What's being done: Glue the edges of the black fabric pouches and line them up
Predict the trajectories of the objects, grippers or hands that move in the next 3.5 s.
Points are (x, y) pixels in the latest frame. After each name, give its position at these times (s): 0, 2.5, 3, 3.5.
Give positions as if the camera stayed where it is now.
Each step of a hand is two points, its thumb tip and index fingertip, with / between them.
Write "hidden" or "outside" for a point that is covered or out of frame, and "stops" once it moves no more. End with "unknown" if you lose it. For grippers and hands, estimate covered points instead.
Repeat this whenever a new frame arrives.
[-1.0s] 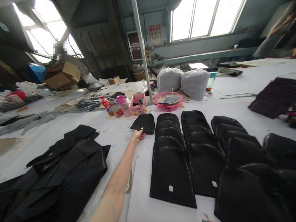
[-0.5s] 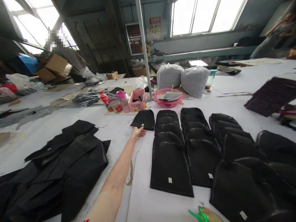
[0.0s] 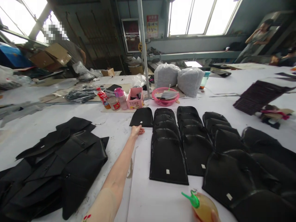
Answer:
glue bottle with green nozzle: (205, 208) hidden hidden outside
black fabric pouch: (142, 117) (125, 136) stops

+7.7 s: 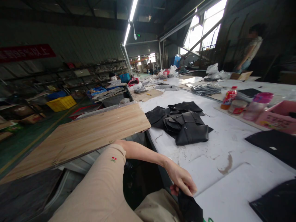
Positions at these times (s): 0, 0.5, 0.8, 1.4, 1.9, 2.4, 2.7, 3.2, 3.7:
small black cloth scrap: (190, 208) (189, 209) (187, 194) (197, 202) (199, 206) (196, 208) (198, 208) (202, 212) outside
left hand: (189, 210)/(184, 196) (195, 217)/(185, 196) (189, 188)/(181, 182) (205, 195)/(193, 190) (206, 201)/(196, 197) (206, 209)/(189, 201) (208, 208)/(191, 204) (204, 209)/(192, 200) (206, 211)/(199, 213)

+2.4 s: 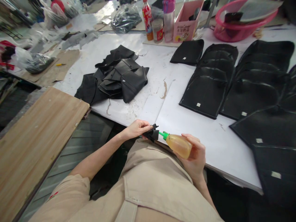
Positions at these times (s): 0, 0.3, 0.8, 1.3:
small black cloth scrap: (152, 133) (152, 133) (154, 133) (155, 141)
right hand: (174, 150)/(188, 139) (176, 152)/(192, 142) (176, 152)/(190, 141) (183, 142)/(174, 138)

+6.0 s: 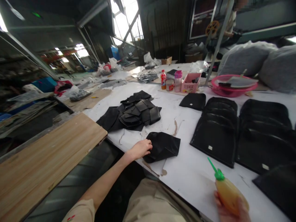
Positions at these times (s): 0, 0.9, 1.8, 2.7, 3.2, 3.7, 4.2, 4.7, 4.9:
glue bottle with green nozzle: (229, 194) (228, 197) (228, 196) (227, 196) (231, 197) (234, 200) (226, 189) (225, 176) (224, 173)
black fabric pouch: (162, 146) (165, 144) (164, 145) (166, 140) (168, 178) (178, 169) stops
left hand: (149, 153)/(150, 152) (181, 119)/(180, 120) (170, 139)/(172, 140) (159, 128)/(160, 130) (181, 145)/(169, 147) (184, 156)/(184, 153) (193, 207)/(194, 165) (188, 192)/(193, 157) (189, 191)/(192, 157)
right hand: (236, 196)/(230, 190) (237, 197)/(226, 189) (235, 196)/(225, 189) (236, 196)/(225, 187) (241, 199)/(229, 189) (245, 201)/(233, 193) (229, 187)/(229, 185) (220, 178)/(234, 173) (218, 173)/(230, 166)

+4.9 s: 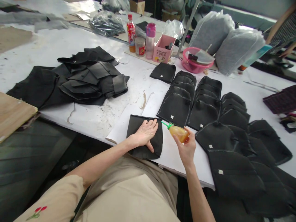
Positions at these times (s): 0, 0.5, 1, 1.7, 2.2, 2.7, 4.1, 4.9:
glue bottle with green nozzle: (179, 133) (177, 130) (177, 129) (178, 133) (179, 140) (181, 149) (184, 167) (184, 173)
right hand: (174, 134)/(183, 128) (173, 131)/(182, 124) (173, 130)/(182, 123) (174, 134)/(183, 126) (174, 142)/(184, 133) (175, 151)/(186, 142) (177, 169)/(190, 160) (179, 177)/(191, 166)

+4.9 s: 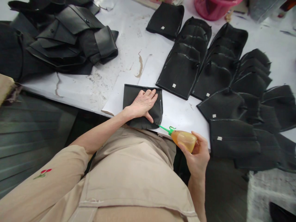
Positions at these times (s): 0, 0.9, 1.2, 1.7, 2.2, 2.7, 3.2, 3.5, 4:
glue bottle with green nozzle: (184, 140) (193, 139) (189, 141) (186, 142) (184, 145) stops
black fabric pouch: (143, 107) (145, 108) (145, 107) (146, 107) (148, 107) stops
left hand: (152, 120)/(158, 95) (155, 119)/(157, 94) (157, 119)/(158, 93) (159, 118)/(158, 92) (161, 116)/(158, 92) (162, 115)/(158, 92) (163, 115)/(158, 92) (161, 114)/(158, 94) (152, 131)/(157, 106)
right hand: (178, 143)/(191, 134) (188, 141)/(202, 133) (184, 143)/(197, 136) (179, 144)/(194, 139) (175, 147)/(192, 144) (177, 146)/(195, 143) (178, 146)/(194, 142) stops

